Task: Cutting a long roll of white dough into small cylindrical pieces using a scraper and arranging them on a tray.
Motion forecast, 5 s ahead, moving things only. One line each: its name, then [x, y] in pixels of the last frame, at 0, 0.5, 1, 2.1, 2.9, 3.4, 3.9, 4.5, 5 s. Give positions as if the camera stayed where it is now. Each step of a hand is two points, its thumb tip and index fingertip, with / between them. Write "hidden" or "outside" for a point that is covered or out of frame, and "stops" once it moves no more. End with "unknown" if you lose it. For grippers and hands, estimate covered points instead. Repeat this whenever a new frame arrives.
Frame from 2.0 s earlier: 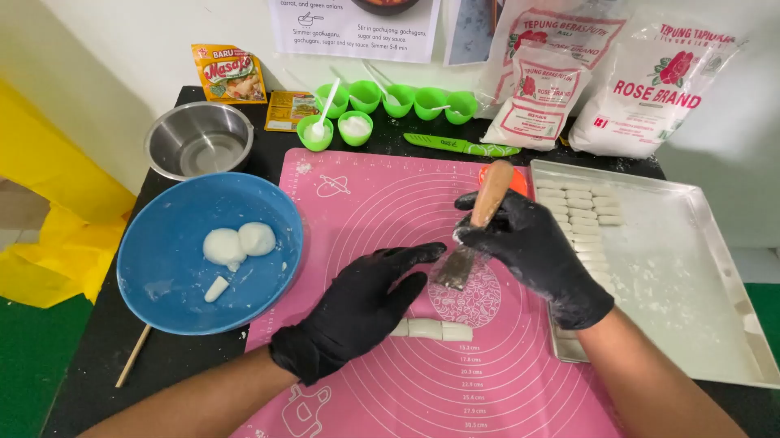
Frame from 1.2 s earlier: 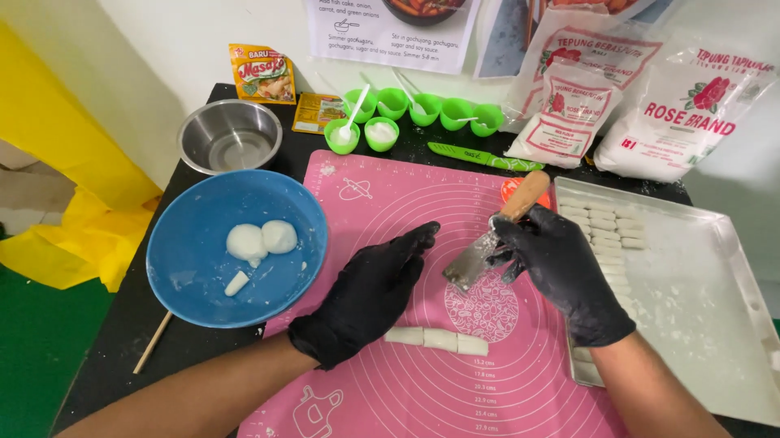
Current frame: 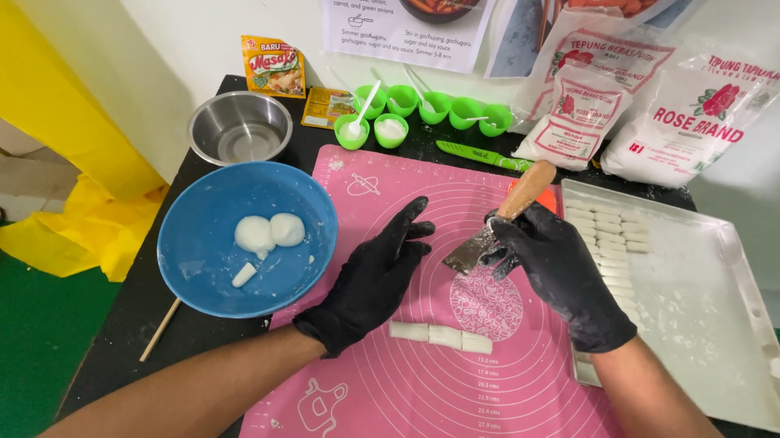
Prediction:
metal scraper with wooden handle: [502, 219] [537, 209] [523, 219] [481, 247] [503, 241] [492, 264] [492, 265] [490, 269] [497, 264]
left hand: [416, 248]/[423, 197] [438, 270]/[450, 237] [434, 282]/[451, 250] [440, 278]/[449, 253] [451, 307]/[466, 279] [450, 311]/[463, 277] [450, 313]/[462, 275] [446, 311]/[462, 278] [462, 349]/[460, 322]
right hand: [490, 226]/[493, 215] [524, 204]/[538, 197] [517, 219]/[520, 218] [472, 256]/[475, 242] [498, 240]/[497, 239] [489, 266]/[489, 270] [488, 269]/[490, 272] [485, 276]/[485, 279] [494, 271]/[496, 271]

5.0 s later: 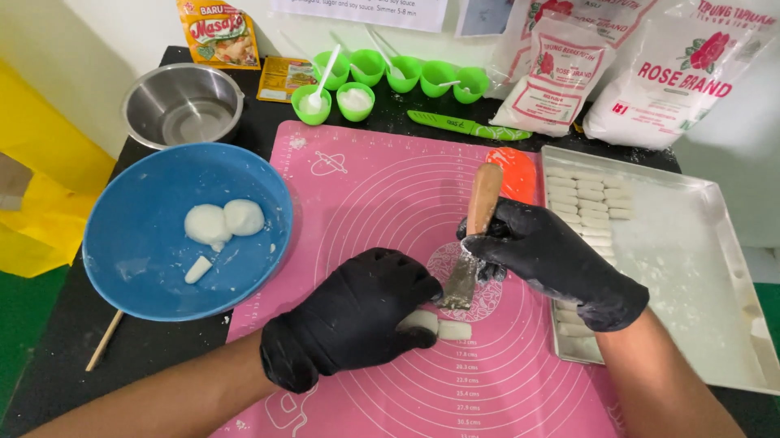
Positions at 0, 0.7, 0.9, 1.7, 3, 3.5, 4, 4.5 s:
metal scraper with wooden handle: [473, 237] [468, 246] [468, 249] [468, 258] [496, 194] [509, 208] [494, 255] [523, 225]
small white dough piece: [455, 330] [455, 330] [456, 331] [457, 342] [440, 273] [418, 247] [419, 230] [418, 244]
left hand: [436, 329]/[433, 301] [437, 325]/[426, 312] [438, 325]/[428, 310] [436, 313]/[422, 318] [444, 270]/[453, 245] [436, 274]/[429, 249] [441, 319]/[433, 237] [432, 322]/[426, 254]
right hand: [470, 245]/[472, 244] [461, 255]/[461, 255] [463, 258]/[463, 258] [462, 267]/[467, 274] [500, 188]/[487, 183] [501, 215]/[505, 189] [474, 263]/[476, 253] [505, 235]/[518, 212]

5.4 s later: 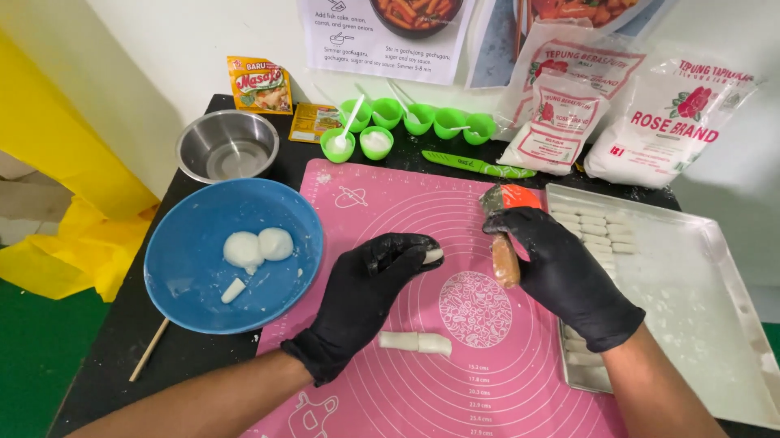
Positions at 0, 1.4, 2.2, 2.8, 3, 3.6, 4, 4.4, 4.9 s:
metal scraper with wooden handle: [500, 236] [537, 219] [527, 222] [500, 262] [493, 271] [521, 278] [518, 265] stops
small white dough piece: [430, 255] [436, 268] [441, 273] [436, 272] [438, 272] [437, 267] [448, 276] [448, 275] [454, 281]
left hand: [433, 245]/[435, 240] [431, 268]/[439, 266] [437, 276]/[442, 269] [438, 281]/[441, 273] [447, 332]/[445, 278] [436, 273]/[443, 263] [456, 315]/[438, 223] [432, 269]/[444, 226] [435, 275]/[449, 234]
right hand: [494, 251]/[496, 218] [531, 220]/[523, 209] [522, 226]/[513, 220] [514, 277]/[496, 259] [493, 278]/[472, 263] [527, 265]/[504, 263] [448, 295]/[450, 251] [453, 286]/[450, 262] [451, 291]/[449, 267]

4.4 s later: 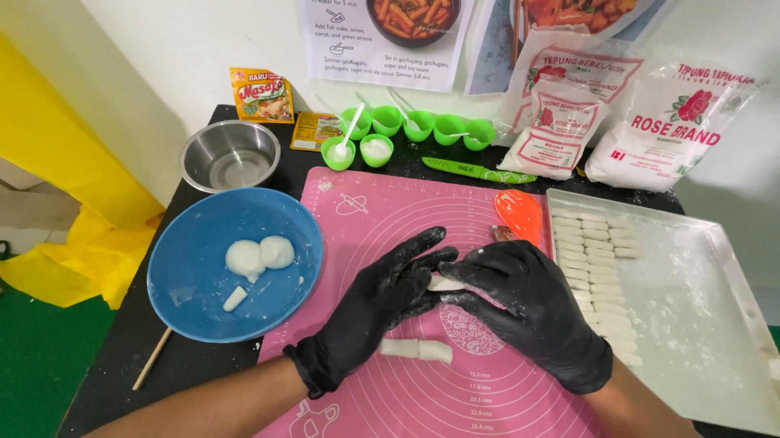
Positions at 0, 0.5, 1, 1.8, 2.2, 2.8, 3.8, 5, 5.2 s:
small white dough piece: [446, 283] [452, 289] [452, 294] [459, 296] [456, 295] [446, 295] [461, 294] [441, 282] [439, 285]
left hand: [429, 278]/[442, 234] [433, 284]/[447, 242] [438, 284]/[455, 248] [442, 296]/[460, 249] [452, 301]/[467, 258] [447, 299]/[459, 254] [440, 294]/[463, 248] [436, 286]/[440, 237] [447, 303]/[451, 255]
right hand: [452, 295]/[448, 271] [449, 300]/[447, 276] [451, 304]/[446, 276] [453, 302]/[454, 272] [438, 314]/[444, 268] [447, 306]/[442, 281] [454, 304]/[454, 273] [451, 295]/[452, 256] [450, 296]/[447, 264]

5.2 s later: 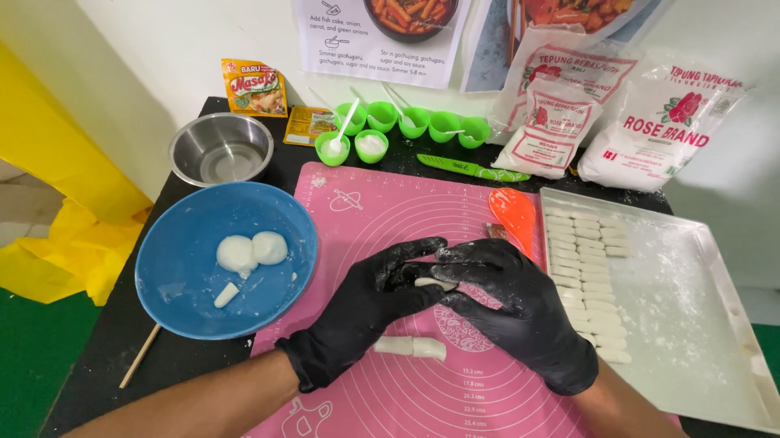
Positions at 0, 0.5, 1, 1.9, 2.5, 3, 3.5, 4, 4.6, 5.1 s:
small white dough piece: [435, 283] [421, 272] [419, 271] [435, 287] [442, 284] [442, 289] [440, 291] [446, 292] [439, 277] [431, 264]
left hand: [443, 301]/[447, 253] [432, 283]/[431, 265] [431, 285]/[434, 267] [428, 272]/[444, 239] [434, 285]/[436, 229] [439, 288]/[434, 229] [437, 294]/[436, 233] [440, 297]/[446, 242] [407, 256]/[430, 229] [401, 251]/[425, 226]
right hand: [446, 294]/[443, 262] [453, 287]/[451, 262] [456, 288]/[448, 265] [441, 299]/[441, 262] [438, 301]/[440, 257] [435, 306]/[435, 259] [439, 299]/[434, 270] [441, 299]/[438, 271] [444, 287]/[431, 263] [428, 307]/[424, 249]

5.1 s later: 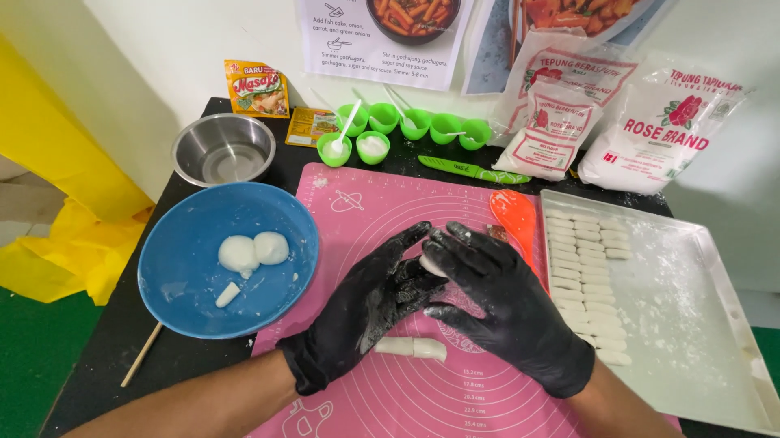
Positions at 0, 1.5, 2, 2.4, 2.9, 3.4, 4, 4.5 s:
small white dough piece: [434, 265] [434, 260] [426, 258] [419, 257] [421, 269] [426, 280] [442, 277] [448, 280]
left hand: [405, 252]/[428, 227] [369, 233]/[415, 222] [364, 231]/[412, 214] [366, 231]/[414, 218] [371, 236]/[415, 222] [382, 236]/[423, 223] [430, 285]/[433, 260] [429, 279]/[438, 256]
right hand: [430, 308]/[427, 250] [435, 305]/[445, 231] [408, 330]/[409, 254] [413, 326]/[415, 247] [412, 317]/[415, 254] [435, 293]/[422, 267] [446, 294]/[444, 257] [444, 292]/[443, 264]

